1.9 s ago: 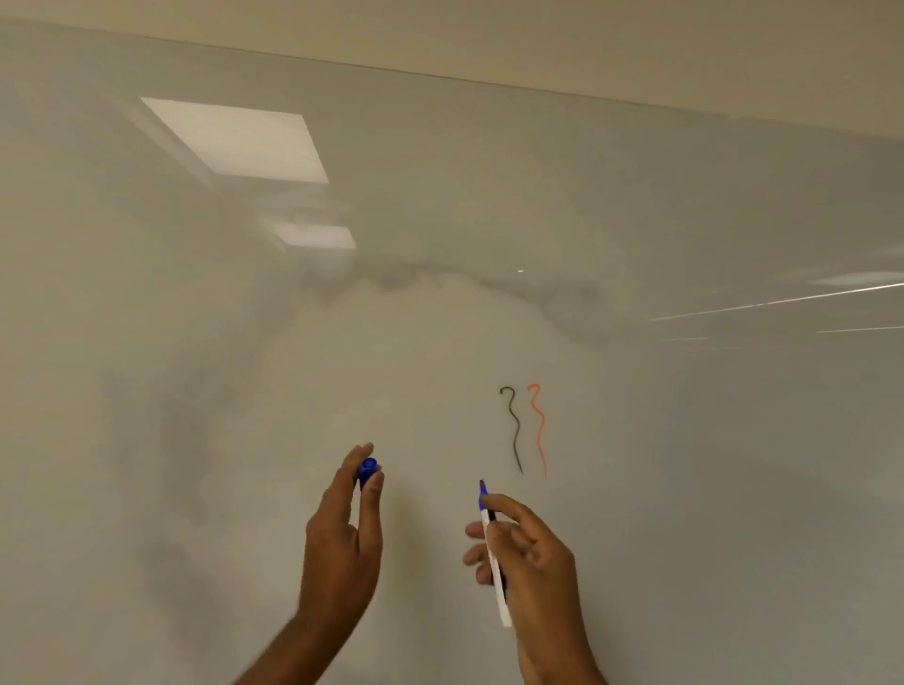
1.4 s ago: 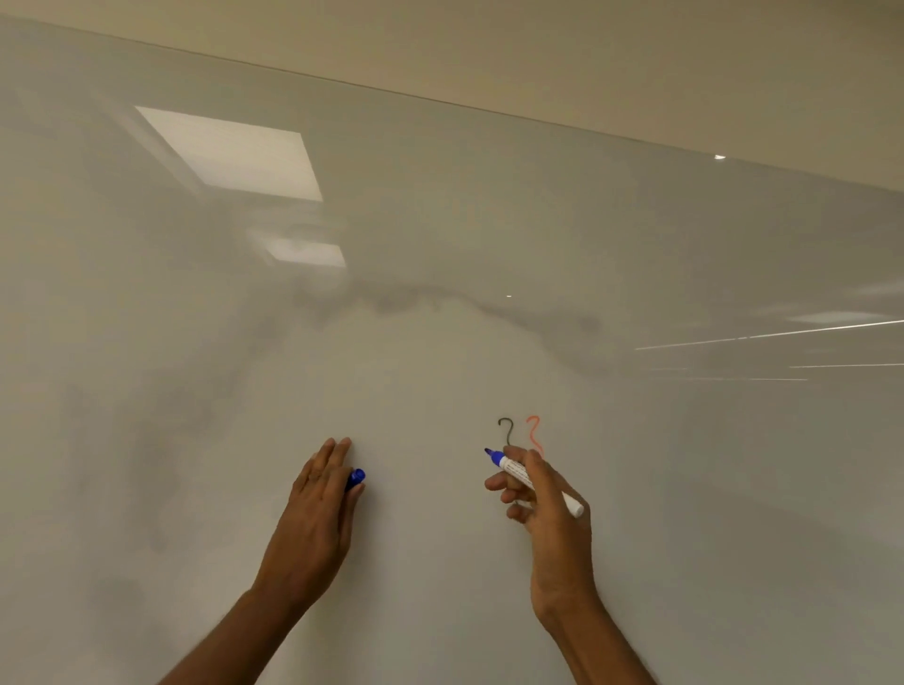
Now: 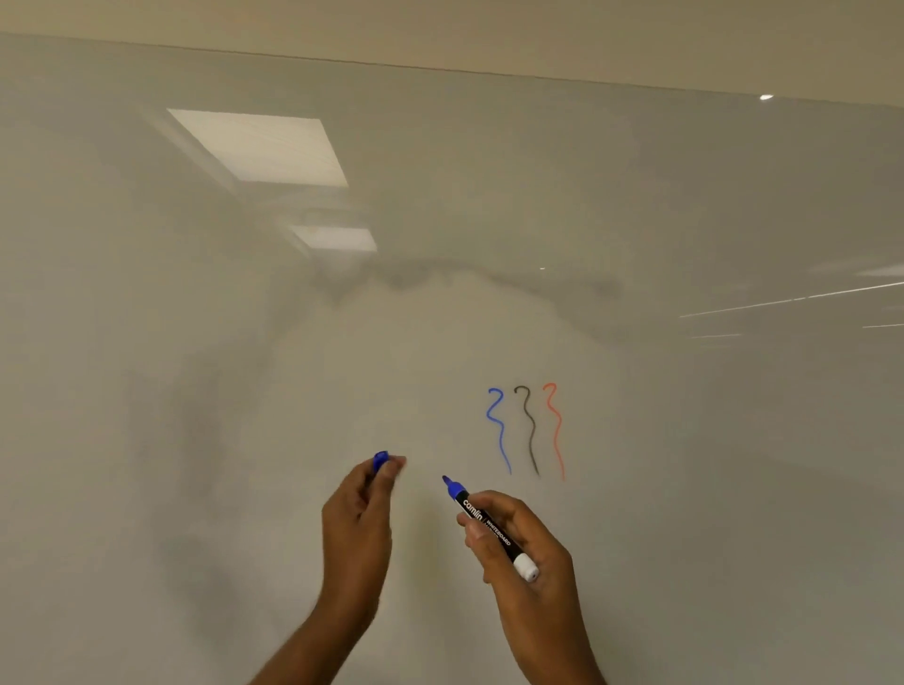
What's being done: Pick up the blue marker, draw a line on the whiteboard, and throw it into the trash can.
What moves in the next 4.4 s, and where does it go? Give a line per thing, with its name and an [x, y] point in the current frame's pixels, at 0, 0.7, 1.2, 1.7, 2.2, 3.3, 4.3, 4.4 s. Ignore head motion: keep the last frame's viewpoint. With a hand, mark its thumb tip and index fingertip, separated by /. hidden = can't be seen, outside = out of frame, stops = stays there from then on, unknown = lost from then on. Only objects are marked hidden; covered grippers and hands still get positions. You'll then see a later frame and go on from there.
blue marker with black label: [492, 530] [399, 637] outside outside outside outside stops
blue marker cap: [380, 460] [352, 582] [127, 657] outside outside outside stops
left hand: [388, 468]/[398, 459] [335, 581]/[358, 557] [83, 660]/[116, 632] outside outside outside outside outside
right hand: [471, 529]/[466, 510] [381, 653]/[363, 616] outside outside outside outside outside outside

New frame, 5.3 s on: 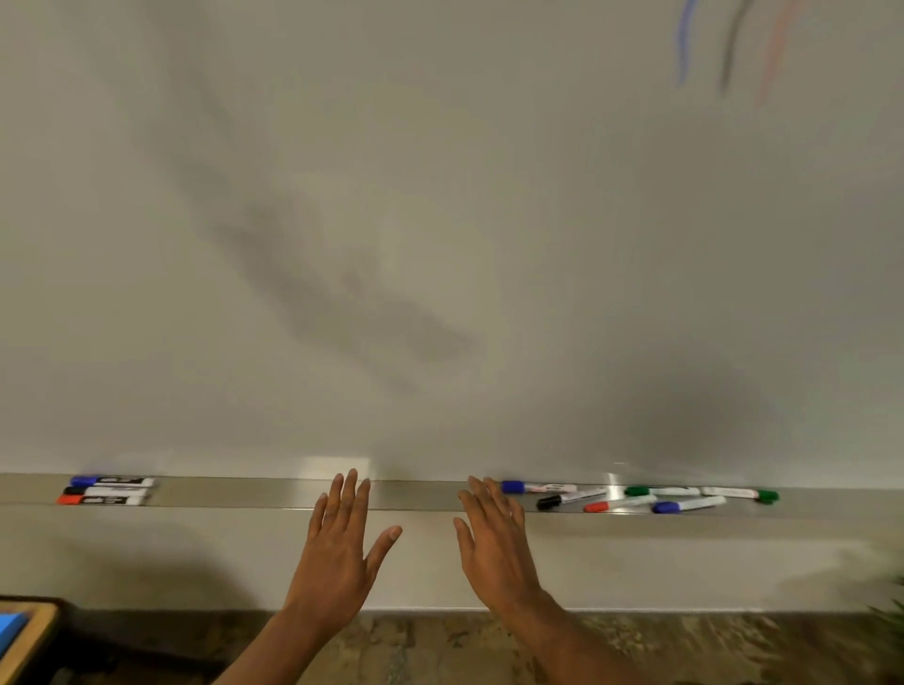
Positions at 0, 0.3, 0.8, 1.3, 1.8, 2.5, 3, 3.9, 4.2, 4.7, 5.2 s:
blue marker with white barrel: [538, 487] [538, 487] [538, 487] [517, 479] [492, 421] [563, 306] [725, 84] outside [675, 111] [766, 103] [769, 204]
blue marker cap: [513, 486] [513, 486] [517, 485] [493, 478] [473, 400] [511, 231] [467, 36] [470, 64] [472, 59] [501, 5] [644, 117]
left hand: [395, 532]/[364, 476] [441, 531]/[415, 481] [442, 531]/[420, 486] [452, 510]/[433, 471] [472, 401]/[484, 394] [531, 229]/[542, 233] [481, 21]/outside [477, 53]/[475, 5] [478, 50]/outside outside [677, 56]/[688, 42]
right hand: [458, 525]/[460, 501] [547, 530]/[545, 496] [538, 535]/[530, 500] [519, 506]/[506, 479] [491, 418]/[483, 391] [545, 284]/[529, 277] [728, 57]/outside outside [656, 77]/[663, 59] [760, 48]/[734, 35] outside/[835, 79]

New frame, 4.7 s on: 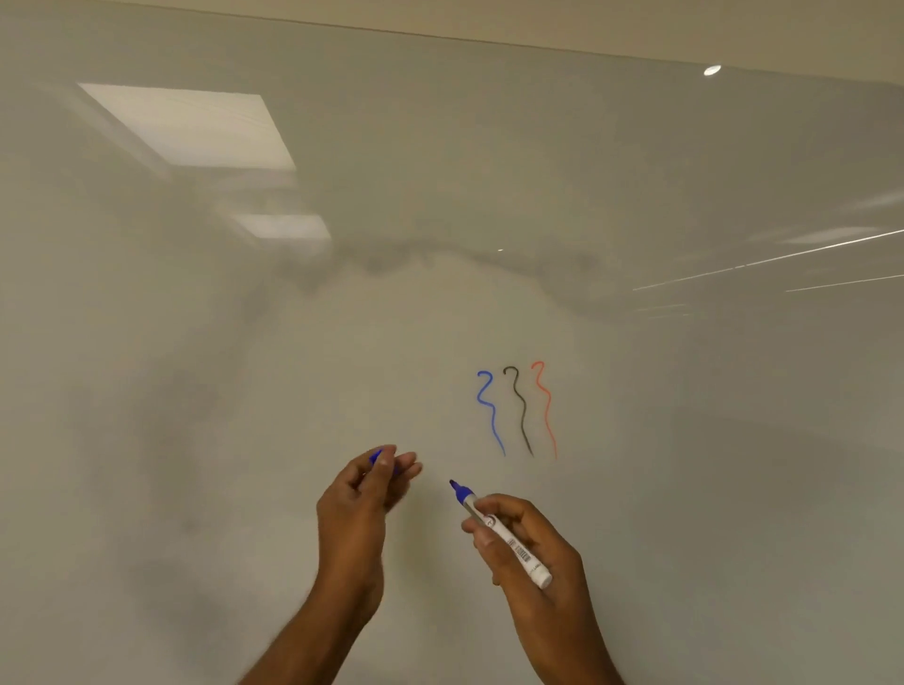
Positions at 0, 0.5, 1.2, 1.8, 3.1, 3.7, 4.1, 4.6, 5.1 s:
blue marker with white barrel: [501, 535] [531, 581] outside outside outside outside outside outside outside
blue marker cap: [377, 458] [458, 523] outside outside outside outside outside outside outside
left hand: [384, 459]/[394, 451] [456, 512]/[466, 492] outside/[417, 643] outside outside outside outside outside outside
right hand: [474, 534]/[471, 514] [534, 583]/[504, 552] outside outside outside outside outside outside outside

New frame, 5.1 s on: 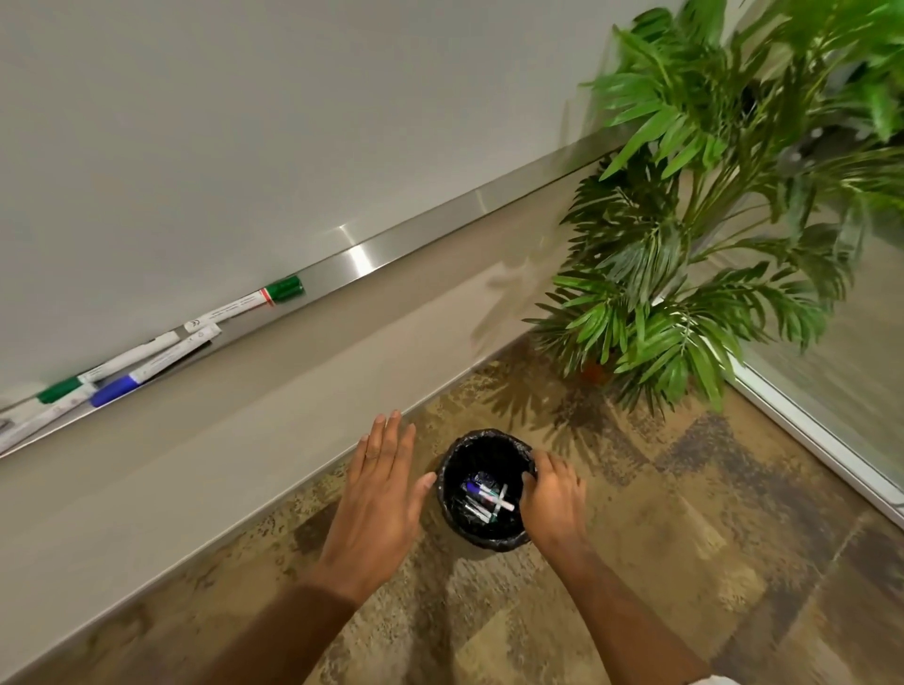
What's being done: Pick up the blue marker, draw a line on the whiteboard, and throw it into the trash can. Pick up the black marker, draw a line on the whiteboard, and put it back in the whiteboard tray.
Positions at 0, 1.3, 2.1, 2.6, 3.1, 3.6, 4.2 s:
left hand: [429, 473]/[407, 419] outside outside outside unknown
right hand: [530, 474]/[534, 454] [42, 447]/[47, 412] outside outside outside unknown

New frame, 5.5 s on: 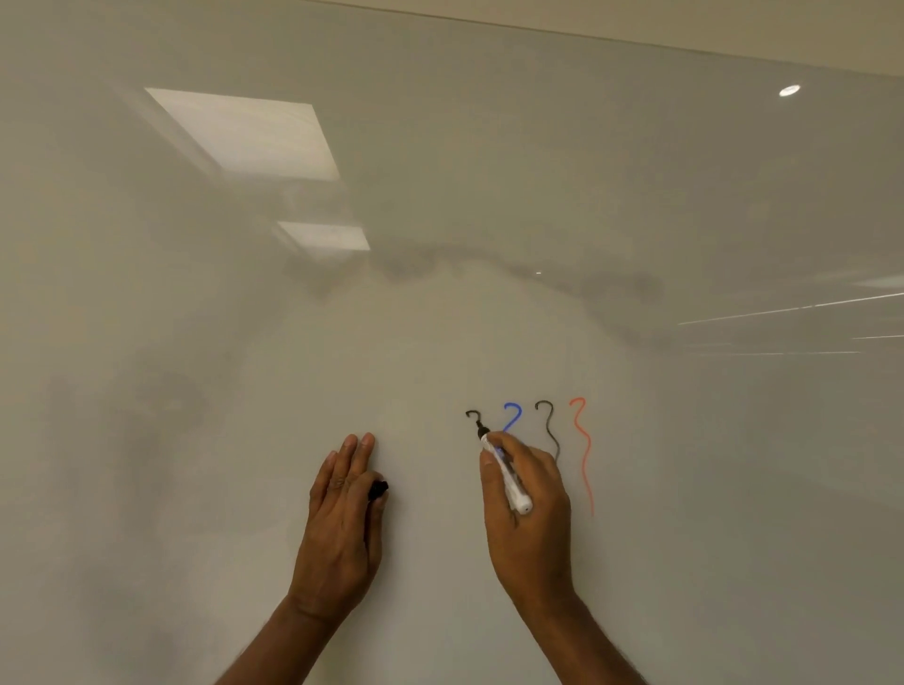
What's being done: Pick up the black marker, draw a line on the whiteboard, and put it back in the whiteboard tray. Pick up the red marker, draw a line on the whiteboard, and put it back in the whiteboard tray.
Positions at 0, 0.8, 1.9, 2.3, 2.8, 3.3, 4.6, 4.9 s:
black marker with white barrel: [504, 469] [493, 608] outside outside outside outside outside outside
black marker cap: [379, 489] [366, 507] outside outside outside outside outside outside
left hand: [378, 492]/[384, 478] [375, 518]/[389, 507] outside outside outside outside outside outside
right hand: [492, 458]/[493, 436] [462, 612]/[455, 584] outside outside outside outside outside outside

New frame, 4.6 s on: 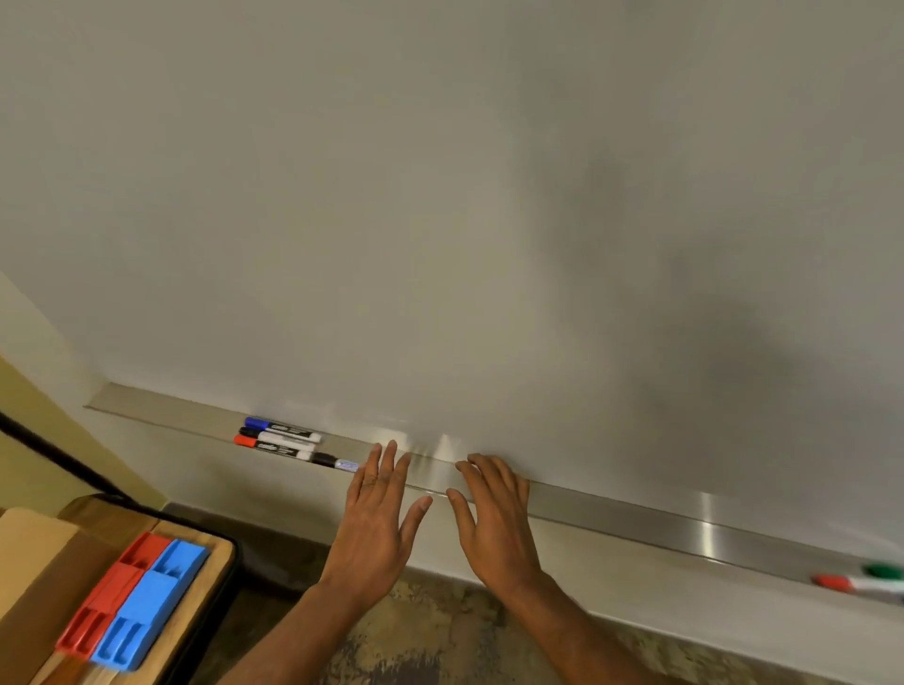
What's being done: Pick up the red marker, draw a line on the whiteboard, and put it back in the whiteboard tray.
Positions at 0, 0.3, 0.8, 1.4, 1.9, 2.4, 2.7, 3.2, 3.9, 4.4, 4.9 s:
red marker: [857, 583] [857, 583] [877, 592] [853, 589] [816, 585] [818, 546] outside outside outside outside outside
red marker cap: [832, 582] [832, 582] [850, 590] [821, 584] [792, 579] [803, 526] outside outside outside outside outside
left hand: [426, 500]/[406, 451] [560, 533]/[536, 474] [721, 581]/[686, 513] [795, 597]/[755, 534] [803, 603]/[756, 537] [841, 538]/[804, 499] outside outside outside outside outside
right hand: [453, 490]/[458, 467] [634, 532]/[629, 511] [886, 625]/[881, 593] [876, 607]/[854, 575] [830, 589]/[821, 574] [856, 553]/[844, 535] outside outside unknown

